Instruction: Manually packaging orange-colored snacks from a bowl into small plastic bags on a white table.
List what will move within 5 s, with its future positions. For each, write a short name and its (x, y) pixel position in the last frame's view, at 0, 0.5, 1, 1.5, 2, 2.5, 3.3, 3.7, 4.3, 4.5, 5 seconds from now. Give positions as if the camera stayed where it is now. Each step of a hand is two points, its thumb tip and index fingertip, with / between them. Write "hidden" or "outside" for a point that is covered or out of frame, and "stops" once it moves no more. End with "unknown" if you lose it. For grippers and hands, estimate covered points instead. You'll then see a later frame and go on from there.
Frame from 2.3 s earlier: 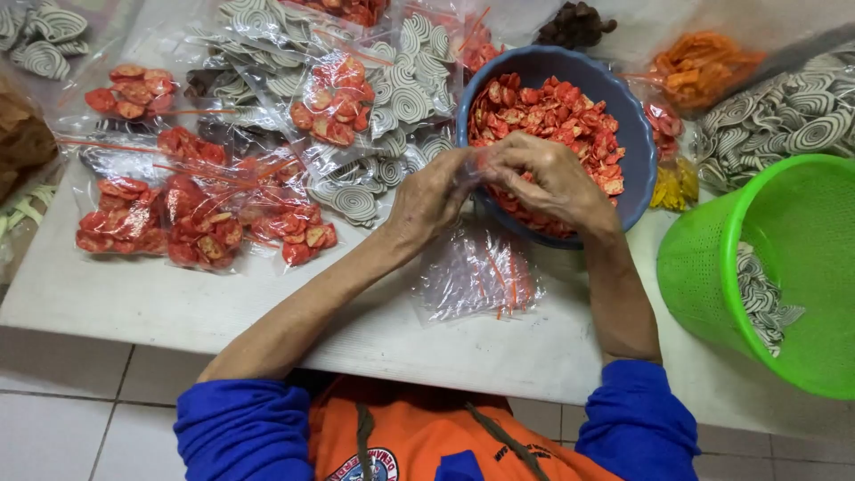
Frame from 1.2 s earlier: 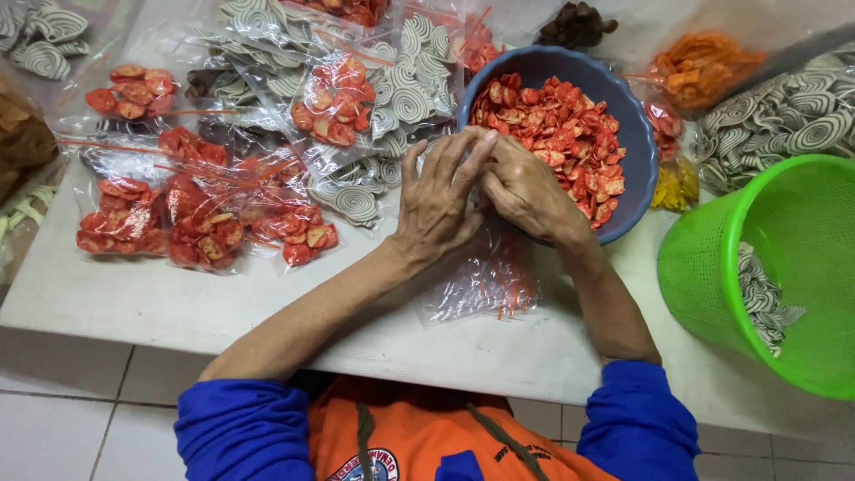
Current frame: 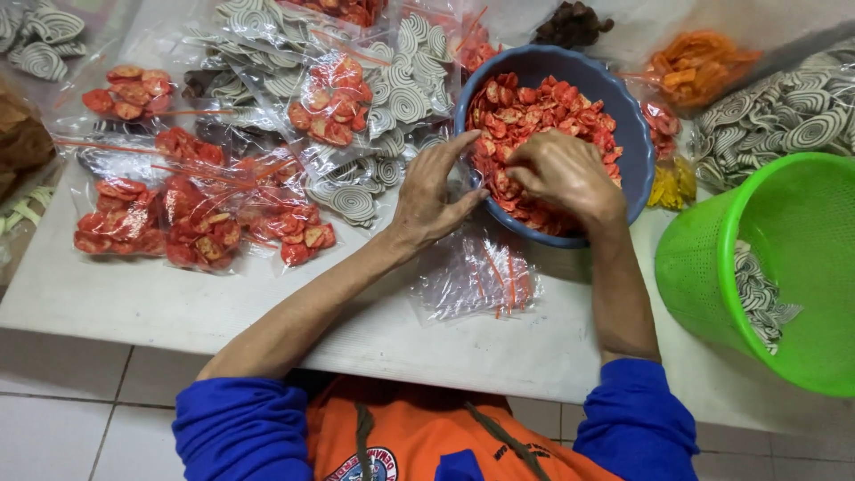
right hand: (517, 176)/(517, 171) (516, 177)/(516, 171) (522, 165)/(524, 158) (500, 166)/(500, 155) (492, 164)/(483, 160) (507, 149)/(503, 144) (511, 165)/(510, 166) (506, 176)/(503, 165) (500, 174)/(501, 168) (498, 174)/(500, 166) (520, 146)/(522, 144)

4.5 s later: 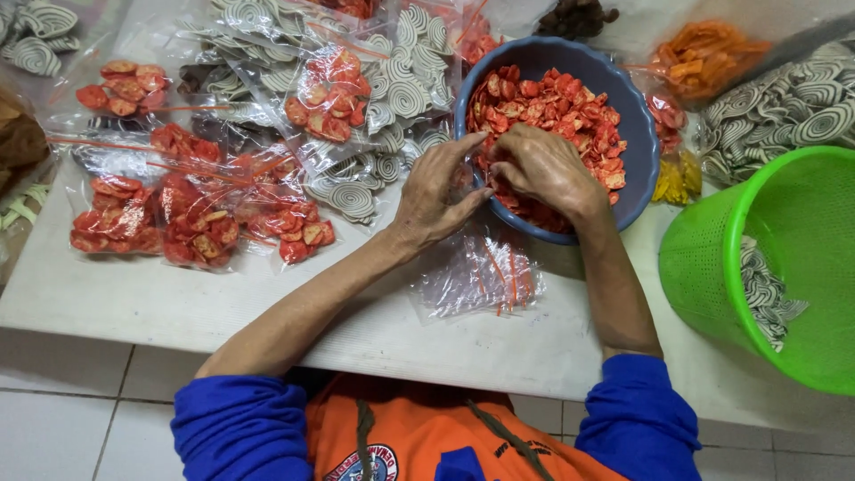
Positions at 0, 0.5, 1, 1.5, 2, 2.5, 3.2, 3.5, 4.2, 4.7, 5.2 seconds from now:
right hand: (500, 169)/(502, 161) (522, 141)/(524, 139) (503, 160)/(500, 152) (472, 169)/(469, 166) (493, 168)/(471, 165) (515, 160)/(484, 167) (519, 162)/(520, 160) (515, 169)/(517, 166) (498, 163)/(491, 164) (486, 168)/(470, 162) (505, 162)/(508, 152)

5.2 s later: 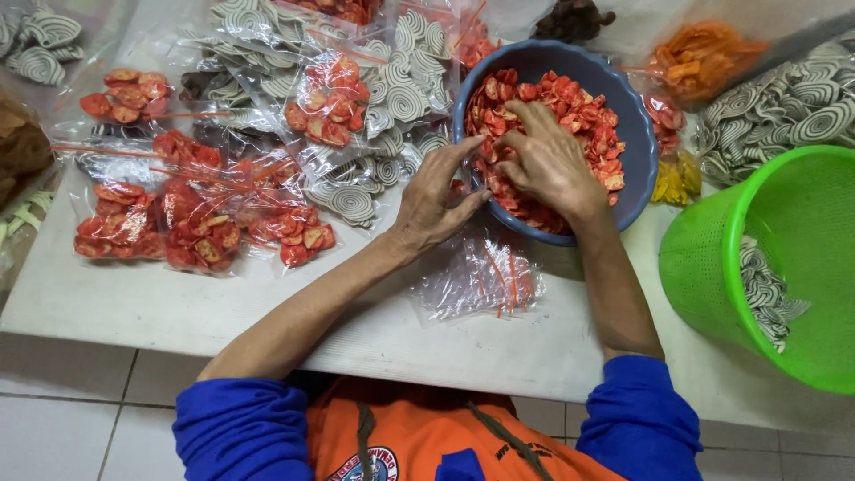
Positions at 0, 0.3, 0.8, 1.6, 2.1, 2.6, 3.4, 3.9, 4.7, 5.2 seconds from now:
right hand: (503, 163)/(506, 154) (499, 163)/(505, 149) (509, 144)/(510, 146) (507, 152)/(505, 152) (515, 149)/(509, 151) (512, 155)/(507, 155) (496, 168)/(497, 170) (490, 171)/(495, 171) stops

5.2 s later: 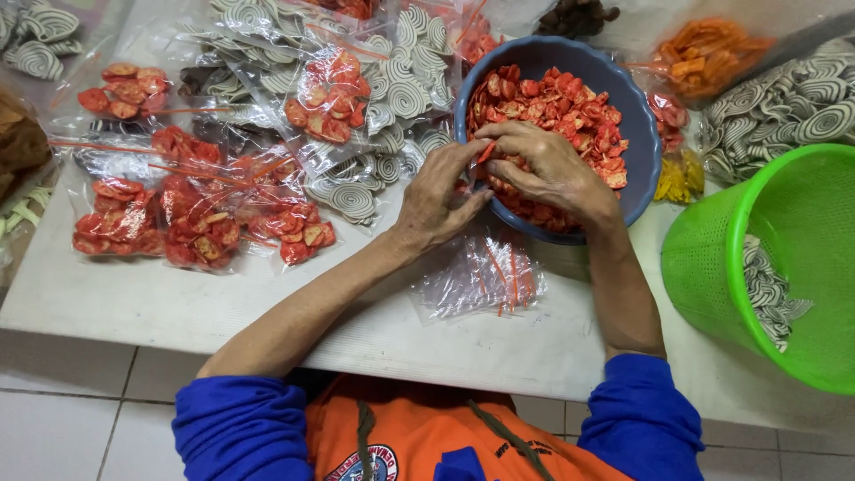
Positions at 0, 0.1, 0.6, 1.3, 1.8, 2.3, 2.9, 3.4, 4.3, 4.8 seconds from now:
round orange snack chip: (486, 152) (485, 152) (483, 154) (486, 147) (491, 147) (494, 155) (471, 169) (464, 168) (461, 170) (470, 160)
left hand: (492, 190)/(486, 143) (493, 191)/(486, 142) (489, 187)/(482, 142) (489, 189)/(480, 141) (490, 191)/(483, 143) (489, 188)/(482, 142) (480, 184)/(477, 140) (477, 180)/(472, 134) (485, 189)/(469, 133) (461, 160)/(464, 160)
right hand: (486, 166)/(491, 165) (484, 166)/(490, 167) (482, 167)/(489, 168) (490, 163)/(491, 164) (492, 161)/(494, 160) (500, 159)/(506, 162) (477, 164)/(480, 170) (468, 159)/(468, 173) (473, 162)/(475, 167) (483, 139)/(487, 157)

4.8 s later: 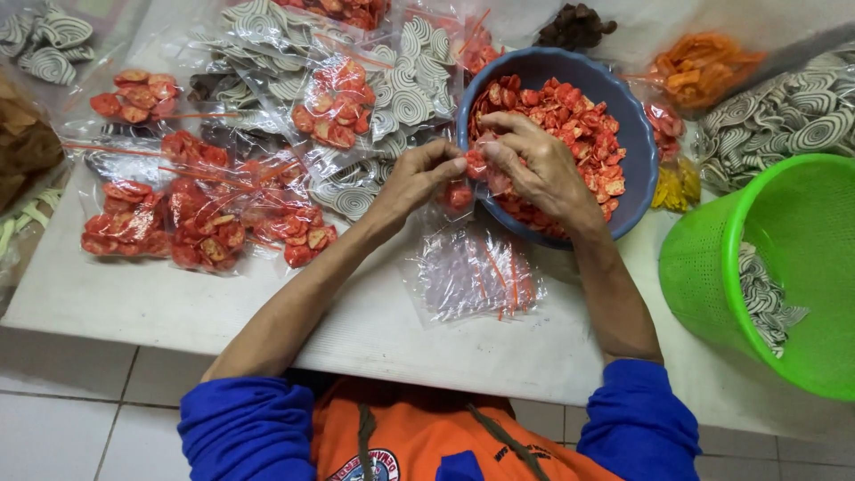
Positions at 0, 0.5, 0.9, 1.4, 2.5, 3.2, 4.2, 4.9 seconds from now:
small clear zip bag: (464, 180) (465, 179) (467, 179) (468, 159) (469, 156) (461, 164) (468, 156) (467, 163)
left hand: (465, 165)/(468, 165) (468, 158)/(471, 161) (467, 160)/(468, 159) (446, 173)/(449, 153) (450, 160)/(452, 144) (453, 160)/(452, 141) (460, 165)/(440, 123) (484, 198)/(463, 122)
right hand: (487, 144)/(491, 162) (487, 159)/(490, 154) (484, 163)/(484, 156) (498, 141)/(497, 136) (478, 151)/(473, 132) (471, 163)/(466, 128) (502, 149)/(495, 117) (481, 164)/(472, 131)

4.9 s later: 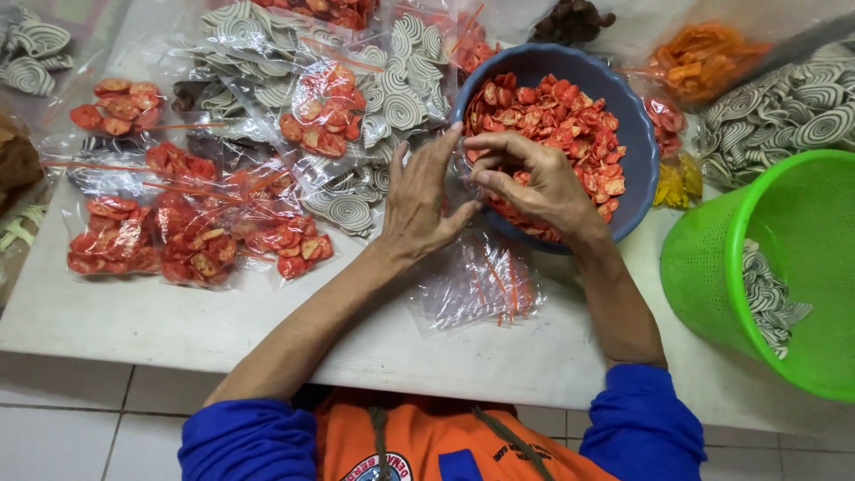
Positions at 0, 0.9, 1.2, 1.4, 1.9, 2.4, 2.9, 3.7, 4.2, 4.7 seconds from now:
small clear zip bag: (462, 171) (458, 180) stops
round orange snack chip: hidden hidden hidden hidden hidden hidden hidden (481, 150) (464, 165) (448, 183)
right hand: (476, 174)/(466, 139) (490, 187)/(495, 174) (513, 159)/(512, 158) (518, 149)/(514, 146) (477, 169)/(477, 159) (502, 157)/(495, 155) (495, 168)/(499, 153) (497, 145)/(494, 138) (472, 161)/(476, 155) (518, 152)/(514, 153)

